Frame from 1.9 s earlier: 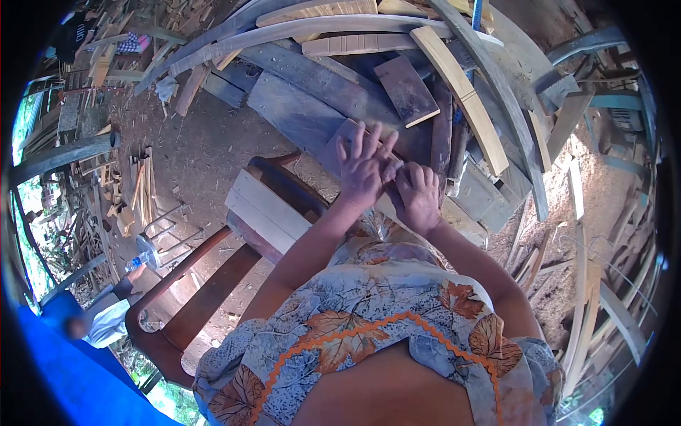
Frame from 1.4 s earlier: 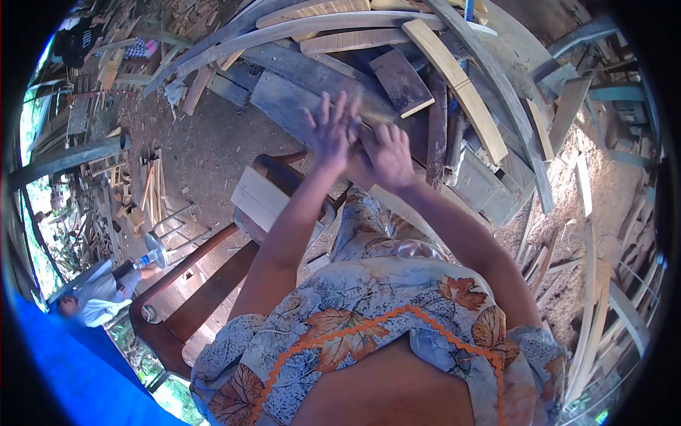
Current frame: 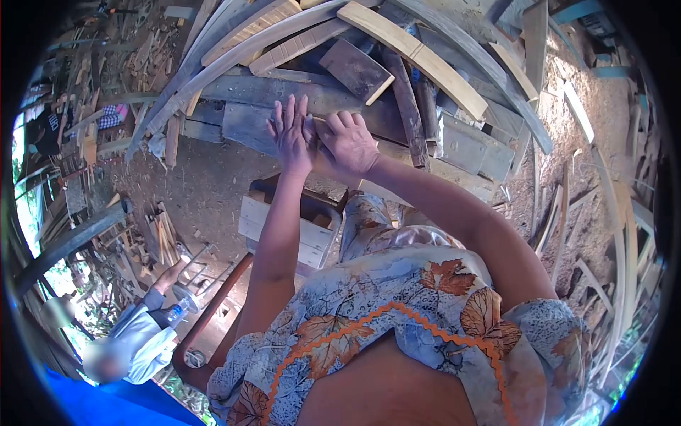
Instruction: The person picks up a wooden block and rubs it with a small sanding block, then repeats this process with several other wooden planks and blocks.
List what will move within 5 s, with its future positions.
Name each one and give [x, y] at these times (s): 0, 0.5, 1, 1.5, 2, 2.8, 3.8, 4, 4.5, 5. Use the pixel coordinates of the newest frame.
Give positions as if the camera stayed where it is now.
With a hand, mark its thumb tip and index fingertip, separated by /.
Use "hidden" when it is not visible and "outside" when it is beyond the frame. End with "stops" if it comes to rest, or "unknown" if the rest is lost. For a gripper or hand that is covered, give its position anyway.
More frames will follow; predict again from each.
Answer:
rectangular wooden block: [335, 152] [340, 148] [343, 146] [331, 135] [354, 143] [349, 148] [343, 147] [337, 151] [344, 145] [344, 147]
small narrow sanding block: [316, 128] [351, 171] [337, 168] [326, 133] [361, 164] [358, 173] [333, 144] [320, 128] [348, 168] [334, 163]
left hand: [311, 118]/[304, 96] [349, 160]/[338, 134] [334, 158]/[321, 134] [328, 125]/[314, 100] [366, 154]/[351, 127] [364, 163]/[350, 136] [334, 131]/[325, 109] [319, 117]/[310, 94] [347, 158]/[337, 133] [333, 152]/[322, 127]
right hand: [325, 145]/[319, 128] [365, 188]/[357, 164] [350, 185]/[342, 163] [332, 150]/[329, 135] [377, 185]/[374, 166] [376, 191]/[371, 173] [346, 160]/[341, 140] [331, 146]/[328, 130] [361, 187]/[353, 163] [346, 182]/[339, 158]

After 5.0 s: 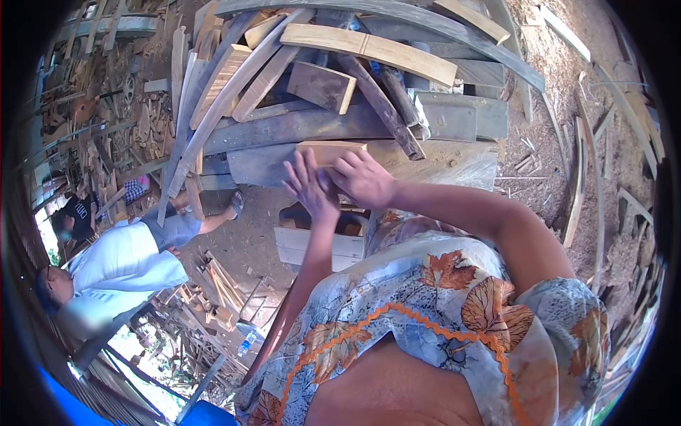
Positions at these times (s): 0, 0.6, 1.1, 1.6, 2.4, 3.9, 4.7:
rectangular wooden block: [332, 162] [326, 166] [341, 162] [336, 169] [330, 168] [237, 161] [292, 146]
small narrow sanding block: [329, 179] [310, 157] [337, 173] [330, 164] [338, 185] [470, 104] [473, 104]
right hand: [345, 192]/[331, 173] [320, 173]/[319, 159] [353, 185]/[342, 166] [345, 178]/[335, 160] [368, 193]/[347, 176] [479, 141]/[483, 110] [480, 144]/[483, 110]

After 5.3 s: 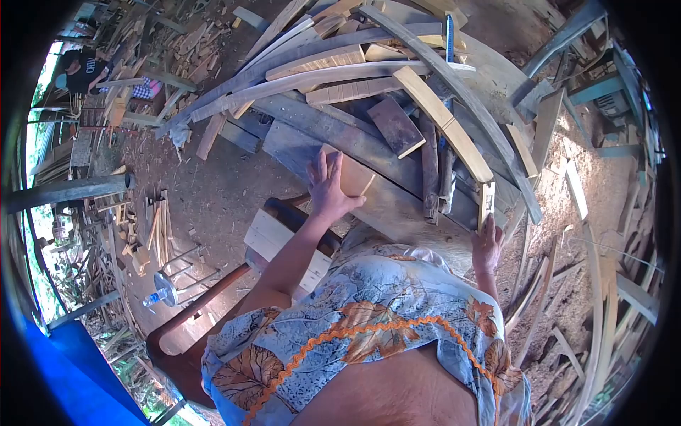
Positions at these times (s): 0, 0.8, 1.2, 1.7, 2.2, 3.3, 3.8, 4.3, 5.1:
rectangular wooden block: [347, 173] [333, 177] [342, 184] [331, 184] [322, 173] [328, 176] [331, 180] stops
small narrow sanding block: [486, 206] [344, 181] [347, 177] hidden hidden [337, 197] hidden hidden hidden
left hand: [360, 200]/[339, 153] [326, 189]/[300, 175] [345, 169]/[334, 151] [338, 160]/[320, 143] [320, 143]/[306, 128] [333, 193]/[318, 176] [311, 150]/[299, 136] [325, 154]/[313, 136] [323, 151]/[310, 135]
right hand: [474, 236]/[491, 215] [357, 203]/[346, 178] [348, 195]/[340, 172] [340, 185]/[336, 163] [324, 171]/[318, 148] [348, 218]/[333, 198] [324, 177]/[315, 154] [327, 184]/[324, 159] [333, 182]/[330, 158]

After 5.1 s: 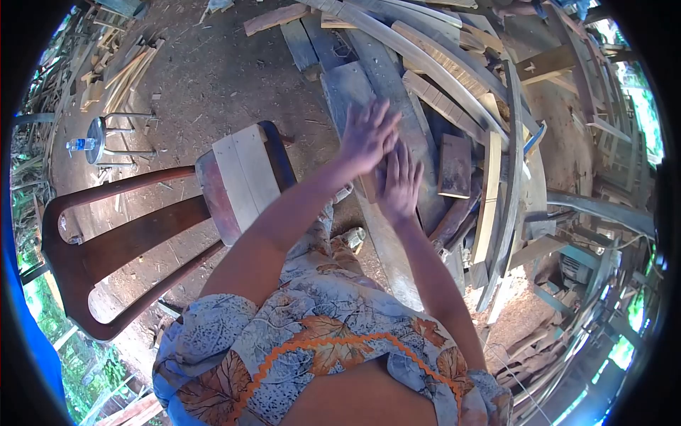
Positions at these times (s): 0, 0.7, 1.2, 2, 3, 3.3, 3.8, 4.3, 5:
small narrow sanding block: hidden hidden [390, 185] [400, 187] [378, 138] [388, 151] [398, 129] [400, 193] [392, 196]
left hand: [395, 135]/[397, 112] [380, 136]/[380, 113] [393, 173]/[393, 149] [405, 177]/[407, 153] [379, 130]/[379, 107] [387, 143]/[386, 119] [401, 121]/[402, 99] [403, 182]/[407, 153] [390, 183]/[397, 157]
right hand: [379, 170]/[394, 147] [367, 171]/[377, 148] [382, 209]/[393, 187] [391, 207]/[403, 188] [374, 163]/[381, 140] [385, 181]/[393, 157] [391, 156]/[405, 132] [395, 212]/[410, 188] [386, 214]/[401, 191]

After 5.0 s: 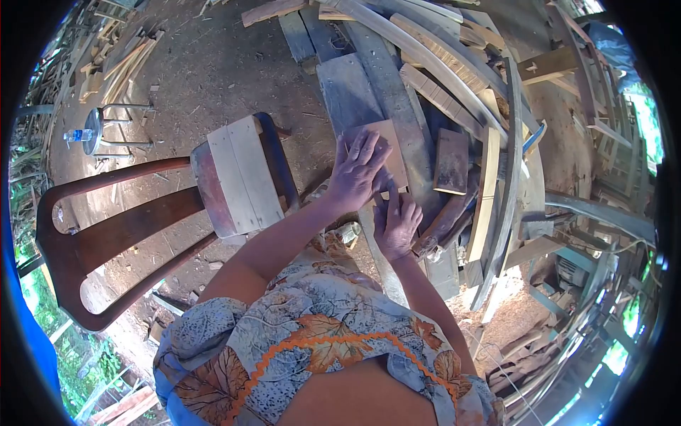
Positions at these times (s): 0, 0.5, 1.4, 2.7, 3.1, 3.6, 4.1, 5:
rectangular wooden block: [378, 155] [375, 154] [374, 154] [376, 153] [377, 155] [379, 159] [381, 170] [375, 162]
small narrow sanding block: [385, 190] [369, 146] [396, 192] [371, 147] [382, 161] [443, 213] [458, 282] [454, 277]
left hand: [384, 177]/[391, 149] [371, 136]/[372, 107] [396, 184]/[403, 158] [372, 140]/[376, 115] [388, 153]/[394, 127] [394, 197]/[404, 152] [389, 197]/[406, 141] [390, 150]/[361, 128]
right hand: [379, 208]/[395, 185] [367, 167]/[381, 140] [388, 204]/[403, 183] [368, 164]/[379, 140] [383, 178]/[394, 153] [433, 249]/[451, 230] [438, 302]/[456, 299] [436, 290]/[457, 291]

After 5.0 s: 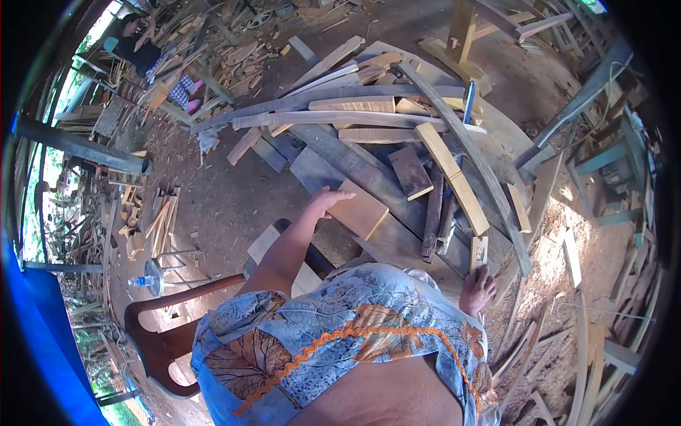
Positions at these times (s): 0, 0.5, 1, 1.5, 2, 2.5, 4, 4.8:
rectangular wooden block: [358, 209] [370, 216] [399, 171] [403, 166] stops
long curved gray plank: [325, 95] [325, 95] [325, 95] [325, 95] [325, 95] [318, 97] [312, 115] [312, 115]
long pale wooden plank: [319, 82] [319, 82] [319, 82] [319, 82] [319, 82] [319, 82] [321, 68] [303, 44]
left hand: [354, 194]/[335, 192] [362, 201]/[362, 196] [386, 151]/[389, 155] [392, 146]/[386, 145] [365, 112]/[365, 97] [349, 87]/[341, 78] [364, 42]/[354, 29] [218, 19]/[230, 9]

